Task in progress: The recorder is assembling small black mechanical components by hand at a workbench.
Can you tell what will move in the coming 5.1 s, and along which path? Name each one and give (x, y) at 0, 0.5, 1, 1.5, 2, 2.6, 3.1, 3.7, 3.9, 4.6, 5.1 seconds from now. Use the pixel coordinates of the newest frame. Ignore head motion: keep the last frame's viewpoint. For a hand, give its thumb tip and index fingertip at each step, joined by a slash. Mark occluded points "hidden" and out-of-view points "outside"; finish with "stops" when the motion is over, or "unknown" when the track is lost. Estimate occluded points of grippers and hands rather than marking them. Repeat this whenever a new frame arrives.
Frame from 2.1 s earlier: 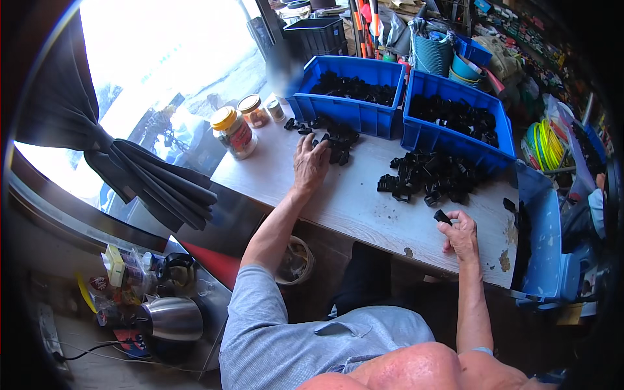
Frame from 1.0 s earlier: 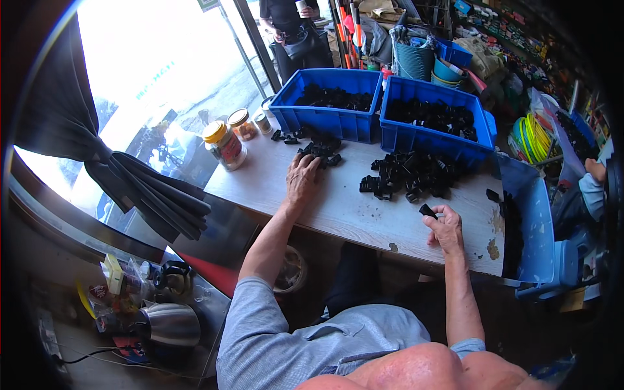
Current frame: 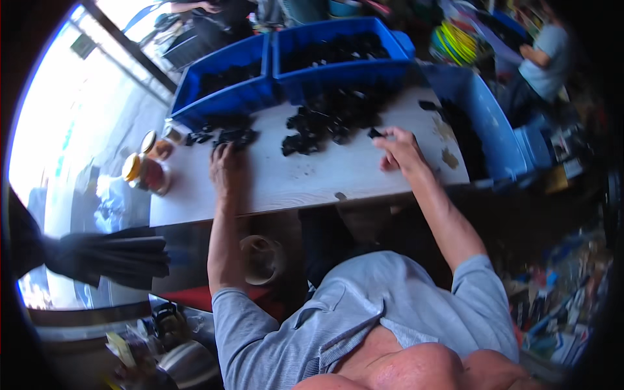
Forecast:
assembled black plastic clip: (375, 134) (452, 124) (434, 106) (460, 120) hidden hidden hidden hidden hidden hidden hidden
small black plastic insert: hidden hidden hidden hidden hidden (279, 143) (263, 150) (269, 148) (270, 147) (273, 147) (351, 159)
black plastic clip housing: hidden hidden hidden hidden hidden (361, 142) (361, 142) (365, 140) (365, 141) (366, 140) (358, 159)
left hand: (239, 151)/(233, 142) (239, 153)/(234, 142) (241, 150)/(234, 140) (241, 147)/(235, 139) (293, 154)/(291, 140) (277, 137)/(274, 129) (260, 149)/(257, 140) (264, 152)/(265, 146) (265, 148)/(263, 146) (269, 156)/(269, 144) (341, 164)/(346, 150)
right hand: (377, 140)/(381, 135) (453, 115)/(460, 116) (429, 112)/(435, 105) (456, 110)/(458, 113) (419, 123)/(421, 124) (404, 136)/(405, 136) (380, 143)/(384, 137) (366, 147)/(366, 132) (366, 146)/(366, 137) (366, 147)/(367, 137) (362, 166)/(358, 154)

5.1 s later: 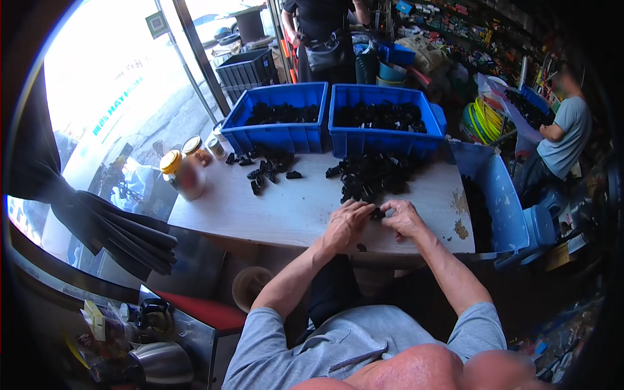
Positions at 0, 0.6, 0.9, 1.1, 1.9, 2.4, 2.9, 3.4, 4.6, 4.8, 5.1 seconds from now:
small black plastic insert: (293, 175) (293, 175) (293, 175) (295, 170) (310, 179) (354, 200) (359, 206) (360, 210) hidden hidden hidden
black plastic clip housing: (381, 214) (383, 214) (387, 210) (429, 187) (445, 177) stops
black plastic clip housing: hidden hidden (366, 201) (366, 201) (364, 202) (361, 207) (364, 208) (367, 209) (454, 193) stops
left hand: (364, 215)/(372, 204) (368, 228)/(382, 210) (318, 184)/(320, 171) (288, 174)/(289, 166) (309, 183)/(308, 175) (352, 206)/(351, 195) (355, 210)/(360, 202) (353, 222)/(361, 205) (264, 183)/(260, 184) stops
right hand: (382, 221)/(380, 209) (385, 222)/(383, 212) (392, 216)/(397, 209) (429, 192)/(433, 190) (368, 200)/(373, 202) (361, 216)/(362, 216) (366, 213)/(365, 199) (365, 218)/(363, 207) (403, 179)/(407, 185) (387, 178)/(392, 185) (384, 178)/(387, 182)

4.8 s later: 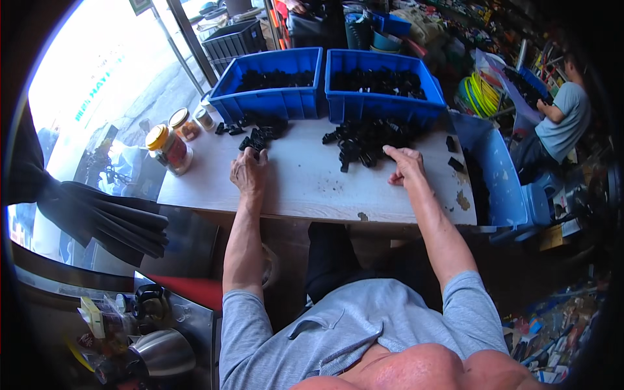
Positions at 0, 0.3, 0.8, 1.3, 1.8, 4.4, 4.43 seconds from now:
small black plastic insert: (255, 153) (257, 150) (340, 175) (368, 175) (369, 176) hidden hidden
black plastic clip housing: (368, 160) (368, 160) (371, 177) (373, 178) (375, 180) (444, 150) (444, 150)
left hand: (258, 153)/(253, 155) (258, 156)/(256, 157) (332, 181)/(334, 171) (362, 180)/(368, 170) (364, 186)/(372, 174) (327, 177)/(326, 168) (328, 178)/(328, 168)
right hand: (385, 146)/(390, 153) (382, 146)/(385, 151) (374, 184)/(378, 181) (376, 184)/(376, 173) (378, 186)/(374, 173) (398, 161)/(402, 157) (400, 162)/(403, 156)

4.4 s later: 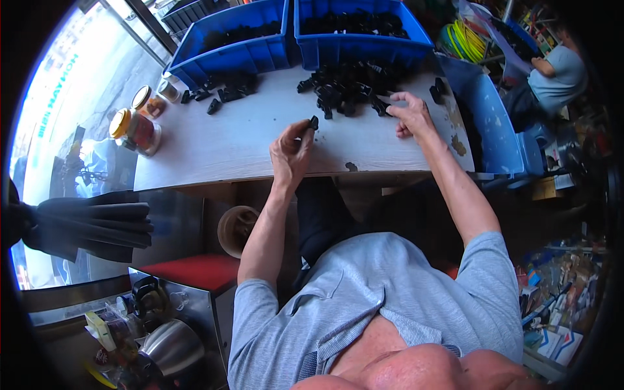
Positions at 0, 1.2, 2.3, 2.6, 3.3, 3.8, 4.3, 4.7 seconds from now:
small black plastic insert: (314, 123) (385, 122) (363, 115) (364, 113) (372, 131) (357, 121) (353, 135) (350, 136)
black plastic clip housing: (380, 107) (392, 122) (380, 120) (386, 125) (386, 154) (386, 154) (385, 163) (375, 151)
left hand: (309, 132)/(308, 122) (381, 125)/(388, 114) (352, 122)/(358, 111) (358, 119)/(360, 107) (364, 141)/(370, 125) (354, 131)/(354, 113) (346, 148)/(354, 132) (347, 142)/(344, 135)
right hand: (387, 109)/(390, 103) (388, 123)/(383, 116) (382, 119)/(387, 127) (386, 118)/(389, 134) (381, 118)/(382, 129) (384, 136)/(388, 128) (382, 167)/(379, 153) (378, 156)/(379, 149)

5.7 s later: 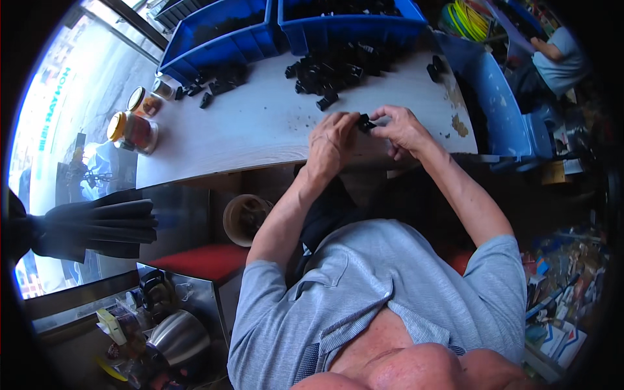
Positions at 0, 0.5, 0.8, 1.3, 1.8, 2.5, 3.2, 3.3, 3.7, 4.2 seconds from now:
small black plastic insert: (363, 120) (372, 130) (376, 131) hidden hidden hidden hidden hidden hidden hidden
black plastic clip housing: (368, 126) (374, 130) (374, 131) (380, 115) (415, 106) (453, 98) stops
small black plastic insert: (206, 100) (206, 100) (206, 100) (206, 101) (258, 116) (264, 104) (305, 106) (313, 108) (317, 108) (318, 113)
black plastic clip housing: (327, 101) (327, 101) (327, 101) (327, 101) (327, 101) (319, 102) (318, 111) (320, 114) (322, 117) (328, 121)
left hand: (352, 129)/(358, 115) (362, 133)/(378, 120) (361, 145)/(373, 125) (208, 99)/(200, 95) (257, 120)/(254, 109) (263, 107)/(261, 100) (302, 113)/(303, 101) (308, 115)/(309, 102) (313, 116)/(315, 104) (314, 121)/(316, 108)
right hand: (374, 129)/(372, 118) (380, 135)/(375, 124) (379, 137)/(374, 125) (384, 123)/(387, 117) (415, 90)/(419, 83) (334, 105)/(336, 95) (328, 110)/(332, 107) (328, 113)/(333, 113) (331, 120)/(334, 109) (332, 129)/(336, 118)

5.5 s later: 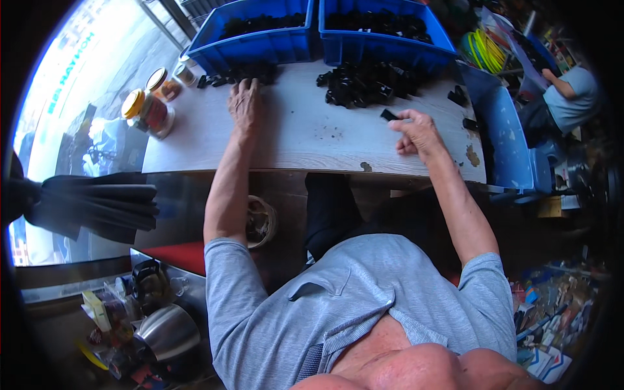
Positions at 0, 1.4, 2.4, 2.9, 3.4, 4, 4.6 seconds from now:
small black plastic insert: hidden (352, 115) (376, 114) (391, 124) (386, 128) hidden hidden
black plastic clip housing: hidden (398, 114) (392, 120) (395, 126) (391, 129) (393, 122) (400, 136)
small black plastic insert: hidden hidden hidden hidden hidden (283, 82) (302, 92)
left hand: (255, 91)/(254, 78) (348, 123)/(348, 110) (371, 122)/(371, 109) (382, 129)/(393, 121) (373, 131)/(382, 116) (277, 84)/(274, 79) (296, 98)/(294, 95)
right hand: (390, 124)/(395, 118) (399, 113)/(404, 123) (392, 124)/(399, 117) (392, 133)/(391, 121) (392, 135)/(391, 126) (395, 129)/(399, 125) (403, 128)/(406, 125)

